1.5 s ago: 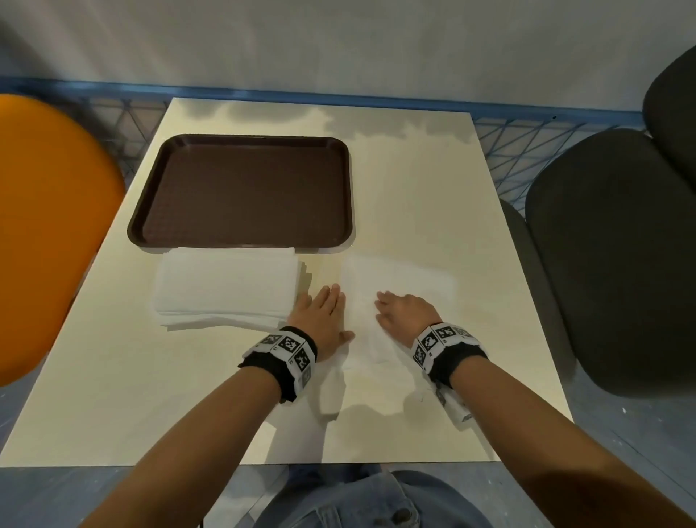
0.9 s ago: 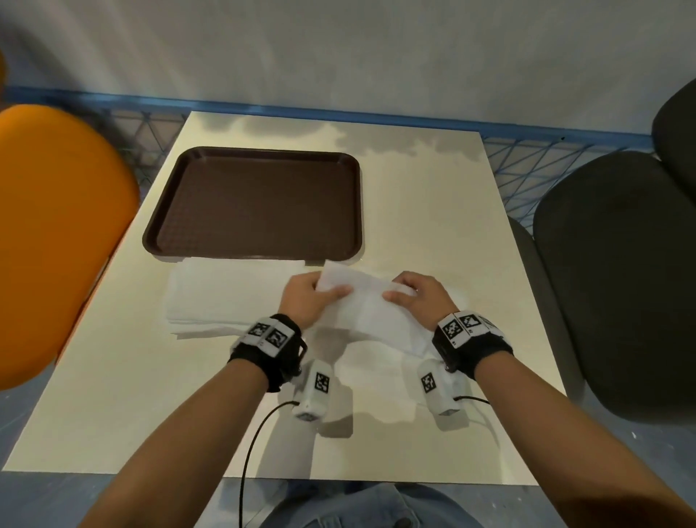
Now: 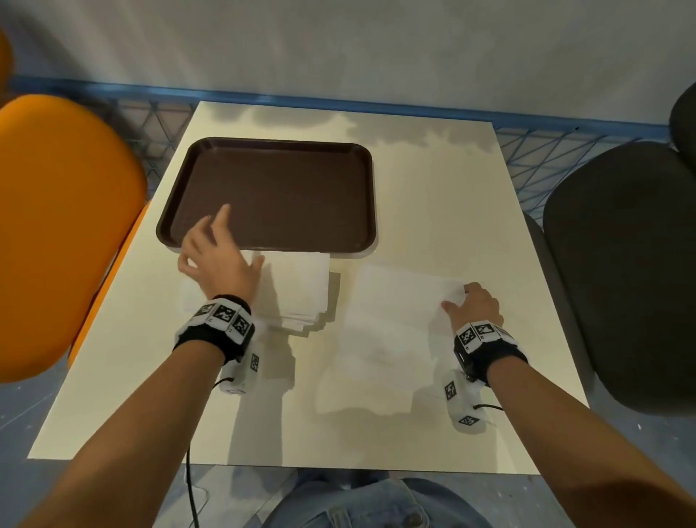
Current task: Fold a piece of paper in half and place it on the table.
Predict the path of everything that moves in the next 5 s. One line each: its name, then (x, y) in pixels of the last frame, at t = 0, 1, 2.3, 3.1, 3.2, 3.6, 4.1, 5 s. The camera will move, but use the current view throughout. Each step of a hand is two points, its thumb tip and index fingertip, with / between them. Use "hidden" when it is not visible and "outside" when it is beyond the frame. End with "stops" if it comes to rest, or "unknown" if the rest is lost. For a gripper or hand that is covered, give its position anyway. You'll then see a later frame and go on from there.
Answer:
white paper sheet: (397, 324) (401, 281) (414, 270) (402, 315) (399, 313) (392, 284) (267, 282) (253, 283)
white paper sheet: hidden hidden hidden hidden hidden hidden (399, 323) (425, 318)
left hand: (261, 253)/(224, 210) (399, 262)/(393, 264) (378, 249)/(377, 257) (387, 316)/(373, 289) (389, 314)/(375, 288) (373, 257)/(365, 258) (222, 264)/(213, 267) (402, 309)/(393, 255)
right hand: (445, 301)/(466, 291) (410, 257)/(411, 249) (463, 241)/(461, 244) (413, 307)/(416, 285) (410, 301)/(414, 284) (410, 274)/(415, 267) (440, 301)/(456, 279) (457, 274)/(458, 265)

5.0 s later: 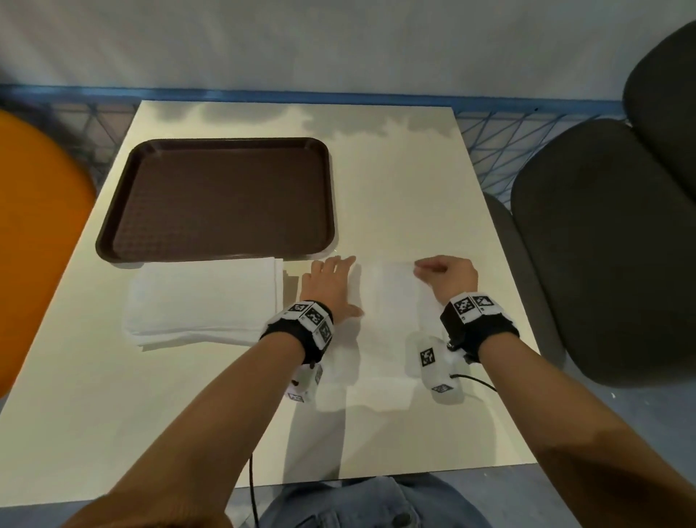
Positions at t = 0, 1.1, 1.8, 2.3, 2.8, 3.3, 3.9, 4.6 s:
white paper sheet: (389, 316) (377, 257) (375, 295) (376, 322) (358, 319) (349, 305) (214, 288) (186, 300)
white paper sheet: hidden hidden hidden hidden hidden hidden (347, 325) (360, 318)
left hand: (364, 308)/(352, 253) (340, 255)/(341, 243) (315, 281)/(323, 280) (332, 292)/(333, 277) (344, 325)/(337, 294) (341, 288)/(330, 278) (184, 279)/(164, 267) (348, 289)/(330, 261)
right hand: (417, 269)/(419, 259) (420, 239)/(423, 223) (435, 277)/(414, 268) (408, 296)/(415, 277) (372, 324)/(371, 291) (354, 291)/(364, 285) (360, 287)/(358, 269) (357, 286)/(368, 275)

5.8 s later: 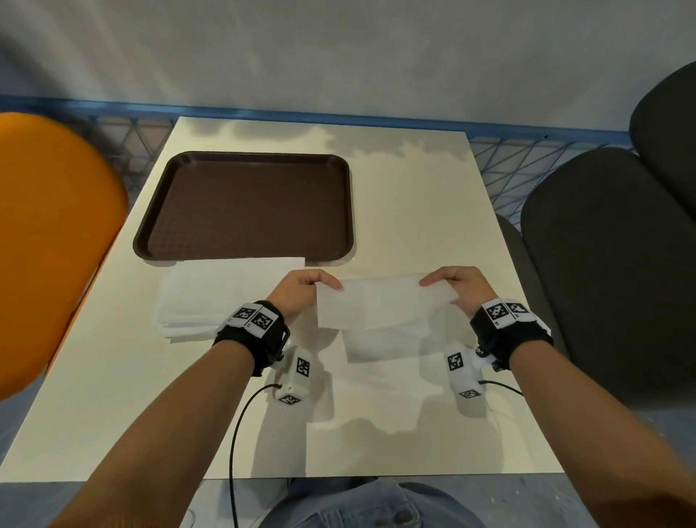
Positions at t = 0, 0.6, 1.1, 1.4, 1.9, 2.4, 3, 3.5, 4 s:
white paper sheet: (383, 302) (389, 316) (378, 320) (381, 327) (373, 327) (338, 284) (255, 285) (232, 288) (232, 288)
left hand: (321, 294)/(338, 292) (346, 294)/(353, 277) (348, 282)/(347, 259) (341, 304)/(346, 282) (361, 316)/(356, 292) (313, 265)/(307, 259) (224, 278)/(194, 255) (361, 290)/(346, 270) (368, 279)/(372, 274)
right hand: (437, 292)/(420, 287) (435, 284)/(422, 282) (398, 290)/(406, 297) (406, 310)/(404, 291) (379, 320)/(387, 300) (378, 295)/(385, 278) (372, 303)/(372, 295) (381, 308)/(376, 314) (365, 292)/(379, 262)

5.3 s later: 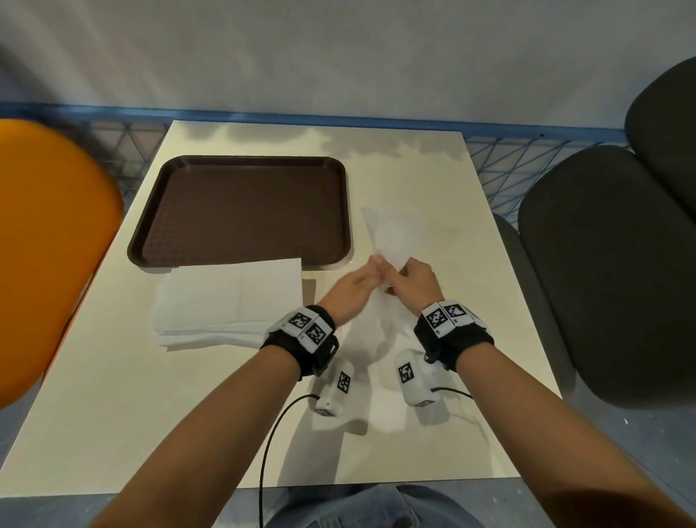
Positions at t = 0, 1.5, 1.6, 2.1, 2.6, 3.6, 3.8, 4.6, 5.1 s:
white paper sheet: (391, 267) (369, 331) (369, 331) (360, 297) (247, 293) (229, 299) stops
white paper sheet: hidden hidden hidden hidden (359, 356) (384, 340) (386, 340) (372, 282) (390, 326)
left hand: (383, 268)/(387, 262) (348, 323)/(348, 305) (348, 323)/(344, 302) (348, 279)/(338, 279) (210, 281)/(200, 288) (367, 293)/(354, 311) (372, 307)/(368, 312) (344, 283)/(340, 275) (329, 332)/(356, 321)
right hand: (375, 256)/(395, 277) (377, 322)/(379, 297) (377, 324)/(379, 300) (370, 288)/(382, 284) (364, 326)/(369, 294) (393, 298)/(394, 281) (394, 282)/(397, 282) (426, 276)/(419, 263) (438, 295)/(422, 295)

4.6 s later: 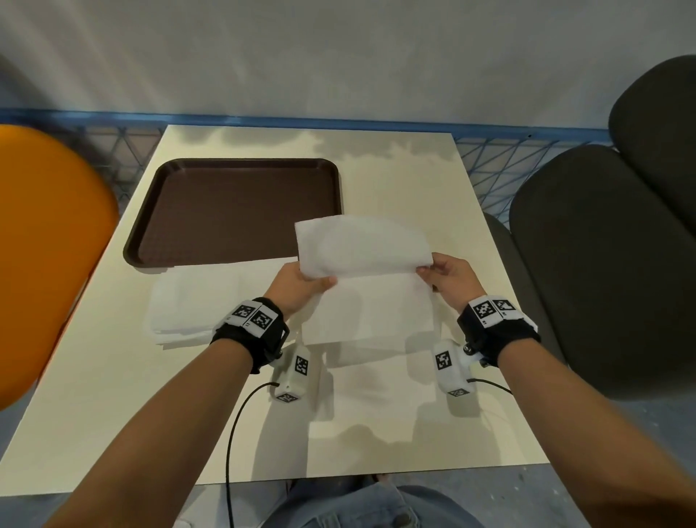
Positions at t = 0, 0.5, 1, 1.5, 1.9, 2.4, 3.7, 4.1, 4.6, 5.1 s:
white paper sheet: (365, 279) (384, 321) (376, 333) (368, 344) (367, 337) (257, 291) (222, 293) stops
white paper sheet: hidden hidden hidden hidden hidden (358, 351) (379, 339) (378, 340) (375, 306) (374, 285)
left hand: (338, 279)/(333, 271) (323, 326)/(349, 315) (335, 314)/(343, 298) (352, 347)/(342, 314) (360, 322)/(350, 293) (235, 270)/(229, 260) (344, 287)/(345, 263) (347, 306)/(328, 264) (339, 250)/(350, 270) (351, 284)/(344, 274)
right hand: (417, 270)/(410, 258) (429, 289)/(414, 290) (408, 320)/(406, 305) (380, 340)/(376, 314) (364, 331)/(372, 323) (364, 310)/(375, 277) (388, 285)/(386, 281) (385, 288)/(386, 288) (392, 253)/(395, 252) (410, 244)/(414, 246)

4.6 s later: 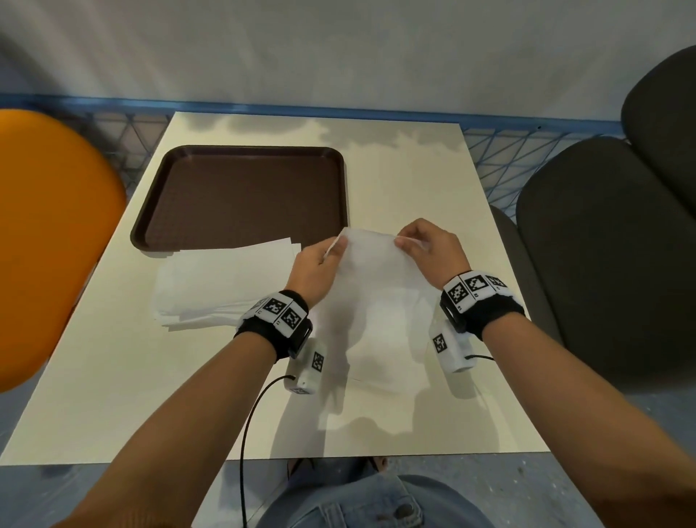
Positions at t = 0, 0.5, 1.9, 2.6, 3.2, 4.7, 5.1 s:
white paper sheet: (376, 292) (376, 271) (380, 333) (365, 330) (284, 265) (223, 276) (223, 276)
white paper sheet: hidden hidden hidden hidden (357, 346) (366, 274) (381, 293)
left hand: (342, 236)/(352, 256) (353, 271)/(347, 260) (339, 303)/(348, 290) (350, 320)/(344, 295) (248, 250)/(250, 258) (340, 278)/(336, 262) (324, 287)/(334, 284)
right hand: (395, 241)/(398, 239) (413, 232)/(417, 234) (434, 314)/(403, 309) (370, 323)/(377, 304) (366, 282)/(377, 261) (404, 267)/(406, 260) (429, 285)/(415, 278)

